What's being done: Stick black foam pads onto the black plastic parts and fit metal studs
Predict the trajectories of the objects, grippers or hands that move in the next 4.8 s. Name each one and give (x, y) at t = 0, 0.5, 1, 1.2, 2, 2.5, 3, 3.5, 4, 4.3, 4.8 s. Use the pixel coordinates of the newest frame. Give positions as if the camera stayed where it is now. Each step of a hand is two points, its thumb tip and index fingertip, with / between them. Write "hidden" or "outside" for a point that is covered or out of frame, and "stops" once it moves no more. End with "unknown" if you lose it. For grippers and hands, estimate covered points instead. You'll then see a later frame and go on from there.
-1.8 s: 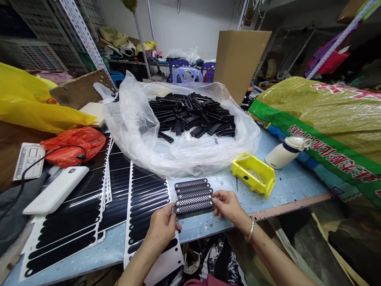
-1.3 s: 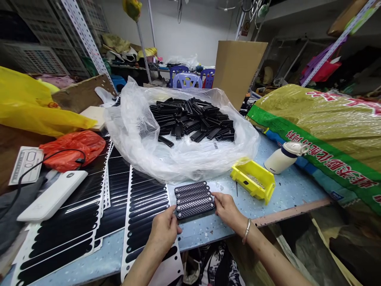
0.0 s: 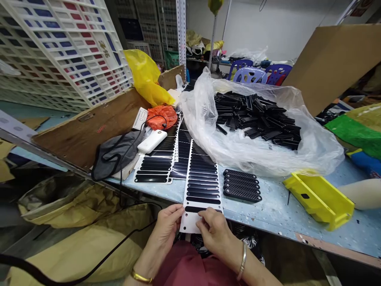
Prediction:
white backing sheet of black foam pads: (203, 184) (204, 182) (203, 185) (203, 184) (198, 176) (190, 172) stops
black foam pad strip: (199, 210) (200, 208) (204, 207) (204, 207) (197, 200) (182, 189) (138, 173) (239, 204) (246, 212) (251, 214) (261, 220)
left hand: (188, 208)/(188, 209) (192, 208)/(192, 213) (191, 205)/(190, 209) (188, 203)/(187, 207) (208, 211)/(205, 211) (196, 198)/(194, 204) (141, 179)/(137, 176) (214, 195)/(215, 200) (230, 206)/(235, 212) (235, 207)/(241, 209) (232, 213)/(229, 196)
right hand: (200, 221)/(196, 221) (188, 212)/(190, 212) (215, 213)/(216, 222) (228, 214)/(229, 227) (209, 206)/(212, 214) (202, 197)/(201, 204) (203, 189)/(200, 196) (262, 187)/(254, 191) (259, 223)/(256, 231) (258, 232)/(255, 228) (274, 233)/(271, 231)

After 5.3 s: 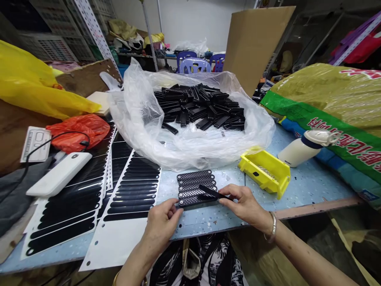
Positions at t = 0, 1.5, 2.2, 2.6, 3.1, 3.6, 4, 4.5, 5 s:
black foam pad strip: (214, 193) (192, 211) (193, 209) (193, 209) (193, 209) (194, 209) (197, 209) stops
black perforated plastic part: (196, 201) (193, 215) (193, 213) (193, 214) (193, 213) (193, 213) (198, 213) stops
left hand: (181, 208)/(182, 202) (182, 214)/(183, 206) (180, 206)/(183, 206) (184, 203)/(183, 207) (185, 204)/(183, 207) (184, 204)/(183, 208) (185, 224)/(198, 212) (188, 230)/(204, 212) (187, 224)/(199, 210)
right hand: (221, 198)/(219, 197) (207, 212)/(205, 217) (207, 212)/(210, 220) (208, 212)/(209, 219) (207, 212)/(208, 215) (207, 211)/(205, 211) (205, 211)/(205, 212) (206, 211)/(204, 210) (206, 210)/(204, 207)

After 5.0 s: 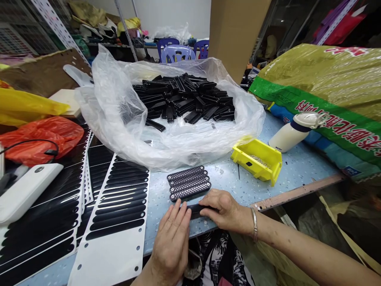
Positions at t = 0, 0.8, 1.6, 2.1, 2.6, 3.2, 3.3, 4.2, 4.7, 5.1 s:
black foam pad strip: (193, 211) (191, 213) (189, 213) (186, 214) (192, 212) (193, 210) (193, 210) (192, 213) stops
black perforated plastic part: (195, 214) (191, 217) (189, 216) (187, 217) (193, 216) (194, 214) (194, 214) (192, 217) stops
left hand: (181, 228)/(193, 211) (183, 214)/(181, 210) (183, 217)/(182, 212) (184, 216)/(182, 212) (185, 216)/(182, 212) (185, 216)/(182, 212) (185, 216)/(182, 212) (189, 220)/(180, 207) (187, 216)/(186, 213) (188, 220)/(184, 209)
right hand: (200, 210)/(198, 207) (198, 213)/(197, 203) (190, 217)/(197, 209) (191, 202)/(202, 214) (203, 211)/(209, 205) (208, 195)/(214, 208) (212, 193)/(215, 206) (204, 207)/(202, 204) (200, 199)/(206, 210) (205, 203)/(203, 201)

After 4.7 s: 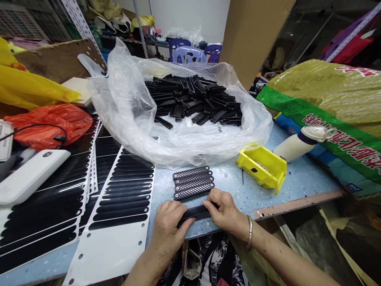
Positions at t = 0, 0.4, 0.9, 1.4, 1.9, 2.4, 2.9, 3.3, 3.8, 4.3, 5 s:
white backing sheet of black foam pads: (120, 211) (120, 211) (120, 211) (120, 211) (120, 211) (120, 211) (121, 213) (126, 214) (129, 214) (124, 208) (120, 212)
black foam pad strip: (195, 212) (196, 214) (188, 216) (198, 215) (199, 210) (204, 212) (196, 214) stops
black foam pad strip: (118, 222) (118, 222) (118, 222) (118, 222) (118, 222) (118, 222) (118, 222) (118, 222) (118, 222) (106, 218) (102, 221)
black perforated plastic part: (196, 216) (196, 218) (189, 219) (198, 219) (199, 215) (205, 215) (196, 218) stops
left hand: (191, 215)/(190, 213) (192, 219)/(188, 208) (186, 219)/(189, 217) (184, 218)/(185, 208) (192, 210)/(192, 214) (203, 209)/(195, 215) (81, 252)/(85, 243) (89, 239)/(88, 225) (93, 239)/(92, 254) (93, 236)/(93, 248) (98, 238)/(101, 251)
right hand: (205, 199)/(210, 211) (211, 204)/(209, 202) (192, 208)/(199, 216) (216, 195)/(214, 203) (202, 204)/(212, 213) (213, 200)/(215, 215) (223, 205)/(218, 200) (145, 276)/(135, 266) (127, 257)/(120, 248) (101, 251)/(109, 247) (103, 231)/(113, 238)

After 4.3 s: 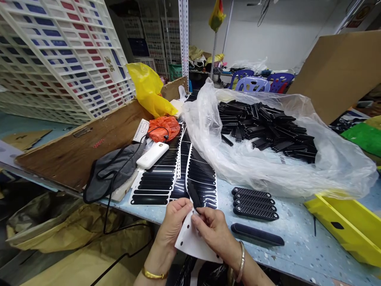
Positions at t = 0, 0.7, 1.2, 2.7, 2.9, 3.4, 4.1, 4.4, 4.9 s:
black foam pad strip: (194, 195) (194, 196) (279, 207) (276, 208) (274, 210) (285, 203) (270, 211) (280, 200) (306, 217)
black perforated plastic part: (256, 214) (256, 214) (256, 214) (256, 214) (256, 214) (255, 208) (251, 208) (256, 207) (256, 207)
left hand: (196, 203)/(191, 211) (197, 206)/(194, 216) (186, 202)/(184, 204) (258, 198)/(252, 201) (254, 201)/(249, 208) (240, 207)/(234, 202) (239, 208)/(239, 206) (247, 187)/(247, 181) (259, 166)/(255, 161)
right hand: (192, 216)/(191, 217) (198, 203)/(195, 212) (290, 212)/(277, 206) (275, 215)/(273, 218) (282, 217)/(279, 222) (291, 214)/(287, 212) (280, 220)/(276, 219) (287, 212)/(284, 214) (313, 225)/(308, 226)

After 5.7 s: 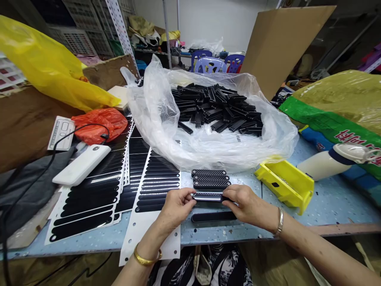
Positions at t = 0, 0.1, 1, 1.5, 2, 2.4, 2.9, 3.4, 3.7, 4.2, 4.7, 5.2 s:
left hand: (196, 201)/(199, 194) (196, 200)/(199, 194) (197, 199)/(199, 194) (198, 199)/(199, 194) (198, 199)/(199, 194) (197, 193)/(198, 193) (200, 200)/(198, 193) (199, 199)/(199, 193) (199, 199)/(199, 193) (198, 193)/(198, 193) (200, 192)/(199, 194) (199, 191)/(198, 196)

